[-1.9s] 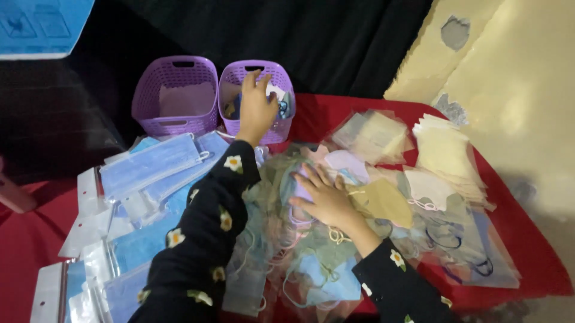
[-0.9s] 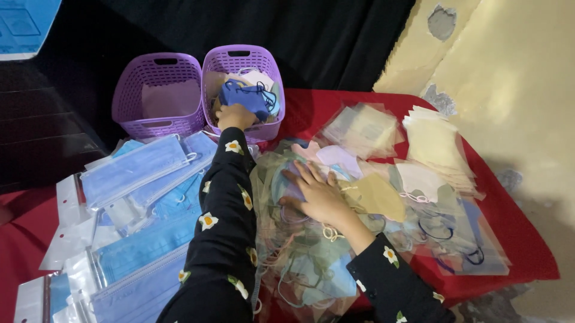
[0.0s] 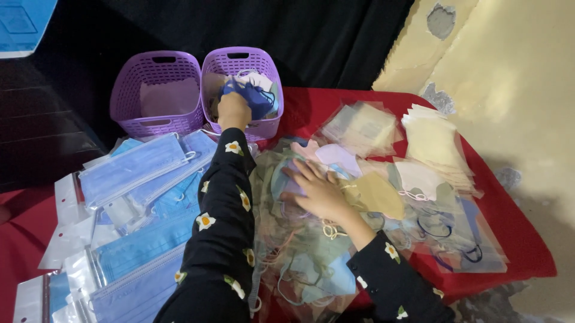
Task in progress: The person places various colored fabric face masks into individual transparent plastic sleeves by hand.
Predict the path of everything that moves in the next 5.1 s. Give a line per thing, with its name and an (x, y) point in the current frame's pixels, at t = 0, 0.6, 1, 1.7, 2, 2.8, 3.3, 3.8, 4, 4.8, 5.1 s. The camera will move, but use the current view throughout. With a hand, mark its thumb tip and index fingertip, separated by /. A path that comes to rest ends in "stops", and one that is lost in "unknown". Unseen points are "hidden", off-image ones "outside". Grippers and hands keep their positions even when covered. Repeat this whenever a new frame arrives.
navy blue fabric mask: (251, 97) (289, 98) (309, 175) (307, 179) (307, 179) (307, 179) (307, 179) (308, 182) (309, 184) (312, 190) (308, 168)
transparent plastic sleeve: hidden hidden (360, 129) (311, 126) (294, 141) (318, 114) (294, 147) (289, 162) (289, 163) (290, 164) (284, 159)
left hand: (239, 107)/(241, 105) (288, 120)/(255, 85) (304, 193)/(307, 160) (297, 160)/(279, 136) (289, 159)/(256, 134) (289, 157)/(273, 136) (278, 154)/(266, 136) (269, 148)/(256, 135) (271, 148)/(259, 137) (268, 146)/(260, 138) (265, 145)/(256, 137)
right hand: (285, 195)/(286, 171) (338, 149)/(345, 144) (346, 149)/(353, 145) (336, 146)/(336, 133) (319, 163)/(320, 144) (341, 145)/(378, 120) (296, 181)/(306, 152) (316, 183)/(316, 154) (315, 188)/(319, 153) (315, 192)/(322, 181) (318, 176)/(321, 172)

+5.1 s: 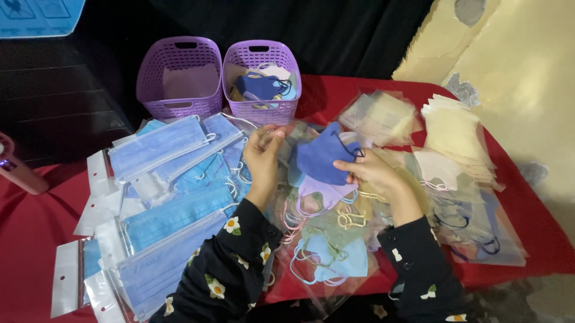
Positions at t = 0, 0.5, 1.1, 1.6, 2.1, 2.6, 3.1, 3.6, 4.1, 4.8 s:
navy blue fabric mask: (324, 157) (317, 154) (327, 132) (323, 130) (324, 137) (322, 136) (328, 138) (316, 137) stops
transparent plastic sleeve: (301, 146) (306, 136) (320, 124) (320, 122) (321, 125) (320, 120) (325, 132) (316, 120) (316, 122) (319, 128)
left hand: (283, 132)/(274, 124) (283, 131)/(274, 122) (294, 137)/(285, 127) (305, 144)/(291, 130) (310, 147)/(294, 114) (316, 154)/(296, 120) (328, 163)/(315, 164) (327, 154)/(317, 138) (338, 170)/(334, 158) (337, 154)/(327, 139)
right hand: (334, 165)/(338, 162) (329, 168)/(329, 163) (331, 147)/(334, 151) (323, 153)/(324, 146) (330, 149)/(334, 142) (324, 148)/(332, 142) (332, 144)/(337, 141) (320, 149)/(325, 151) (320, 149)/(326, 153) (325, 148)/(328, 149)

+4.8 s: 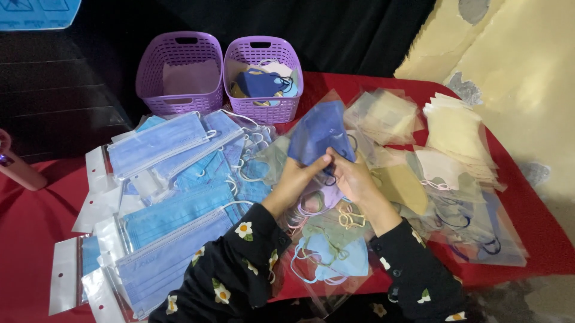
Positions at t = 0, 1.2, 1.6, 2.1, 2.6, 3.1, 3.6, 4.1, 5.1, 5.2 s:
navy blue fabric mask: (320, 134) (306, 152) (299, 152) stops
navy blue fabric mask: (260, 83) (260, 83) (260, 83) (260, 78) (262, 75) (263, 74) (294, 51) (311, 148) stops
transparent plastic sleeve: (320, 127) (310, 152) (302, 149) stops
left hand: (338, 152)/(328, 138) (291, 141)/(271, 115) (291, 111)/(288, 93) (280, 90)/(259, 96) (274, 86)/(251, 85) (255, 85)/(257, 85) (290, 75)/(289, 43) (317, 165)/(311, 144) (322, 167)/(319, 144) (321, 168)/(317, 145)
right hand: (326, 146)/(329, 148) (336, 145)/(340, 133) (315, 164)/(314, 149) (315, 167)/(312, 152) (316, 167)/(312, 151) (316, 167)/(312, 152) (313, 165)/(311, 148) (361, 138)/(360, 133) (372, 139)/(377, 136) (373, 138)/(378, 135)

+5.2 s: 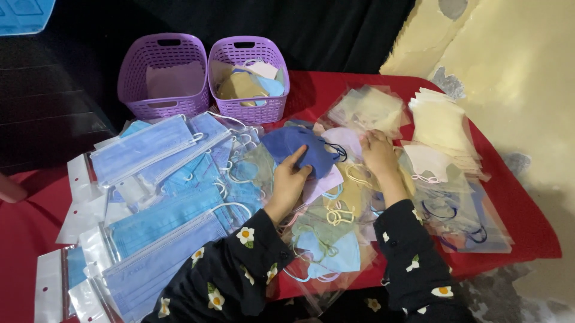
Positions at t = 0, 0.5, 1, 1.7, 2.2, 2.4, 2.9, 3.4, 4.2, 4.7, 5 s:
navy blue fabric mask: (297, 149) (296, 147) (309, 158) (314, 158) (333, 136) (320, 152) (315, 159) (317, 156) (327, 135) (323, 135) (315, 143)
transparent plastic sleeve: (368, 113) (325, 84) (302, 130) (293, 125) (285, 118) (290, 119) (299, 117) (296, 120) (305, 125) (308, 118) (304, 102)
left hand: (310, 168)/(306, 146) (320, 156)/(310, 145) (291, 141)/(278, 123) (282, 135)/(269, 122) (273, 132)/(259, 120) (277, 133)/(264, 121) (288, 135)/(274, 118) (287, 136)/(275, 118) (305, 152)/(295, 127) (307, 153)/(294, 129) (291, 142)/(279, 122)
right hand: (361, 136)/(366, 132) (344, 131)/(340, 113) (327, 143)/(323, 122) (315, 161)/(322, 152) (334, 143)/(339, 127) (321, 157)/(326, 137) (314, 165)/(317, 145) (316, 162)/(320, 145) (326, 136)/(337, 130) (324, 135)/(335, 134) (324, 144)/(325, 142)

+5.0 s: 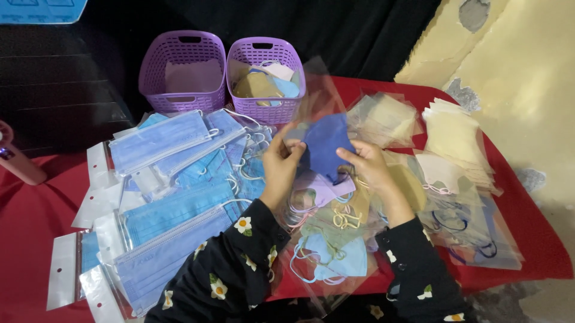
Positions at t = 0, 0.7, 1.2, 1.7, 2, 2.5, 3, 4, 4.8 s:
navy blue fabric mask: (327, 146) (331, 138) (334, 135) (335, 131) (328, 131) (314, 139) (315, 142) (317, 141) (325, 135)
transparent plastic sleeve: (319, 106) (326, 121) (329, 107) (329, 105) (326, 111) (312, 122) (314, 124) (318, 126) (326, 127)
left hand: (303, 145)/(292, 123) (304, 142)/(304, 136) (314, 151)/(315, 149) (327, 159)/(328, 161) (332, 157)/(315, 134) (319, 147)/(309, 143) (322, 148)/(315, 145) (323, 148)/(317, 141) (328, 167)/(321, 160)
right hand: (336, 149)/(337, 146) (340, 139)/(338, 137) (347, 135)/(344, 135) (351, 130)/(350, 134) (347, 138)/(344, 127) (333, 148)/(327, 135) (325, 151)/(324, 137) (335, 145)/(330, 145) (340, 137)/(324, 138)

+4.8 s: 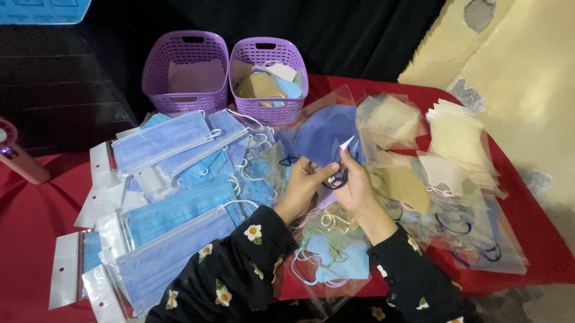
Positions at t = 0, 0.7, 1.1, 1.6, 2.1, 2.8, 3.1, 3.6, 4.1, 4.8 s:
navy blue fabric mask: (328, 136) (318, 129) (320, 157) (334, 184) stops
tan fabric mask: (259, 86) (259, 86) (259, 86) (259, 86) (259, 86) (262, 81) (263, 83) (308, 72) (324, 167) (320, 168)
transparent plastic sleeve: (329, 128) (319, 123) (322, 157) (339, 179) stops
transparent plastic sleeve: hidden hidden hidden hidden hidden hidden hidden (383, 119) (384, 120) (380, 104)
left hand: (331, 168)/(323, 160) (310, 134)/(311, 141) (309, 152)/(263, 111) (307, 121)/(304, 99) (264, 92)/(261, 88) (262, 92)/(249, 78) (257, 88)/(251, 85) (307, 101)/(297, 64) (323, 173)/(322, 162) (306, 151)/(296, 121)
right hand: (343, 138)/(327, 139) (341, 144)/(336, 144) (393, 130)/(391, 124) (316, 168)/(314, 150) (318, 172)/(316, 153) (316, 171)/(314, 153) (330, 152)/(326, 142) (367, 141)/(374, 136) (369, 142)/(374, 141) (369, 136)/(377, 117)

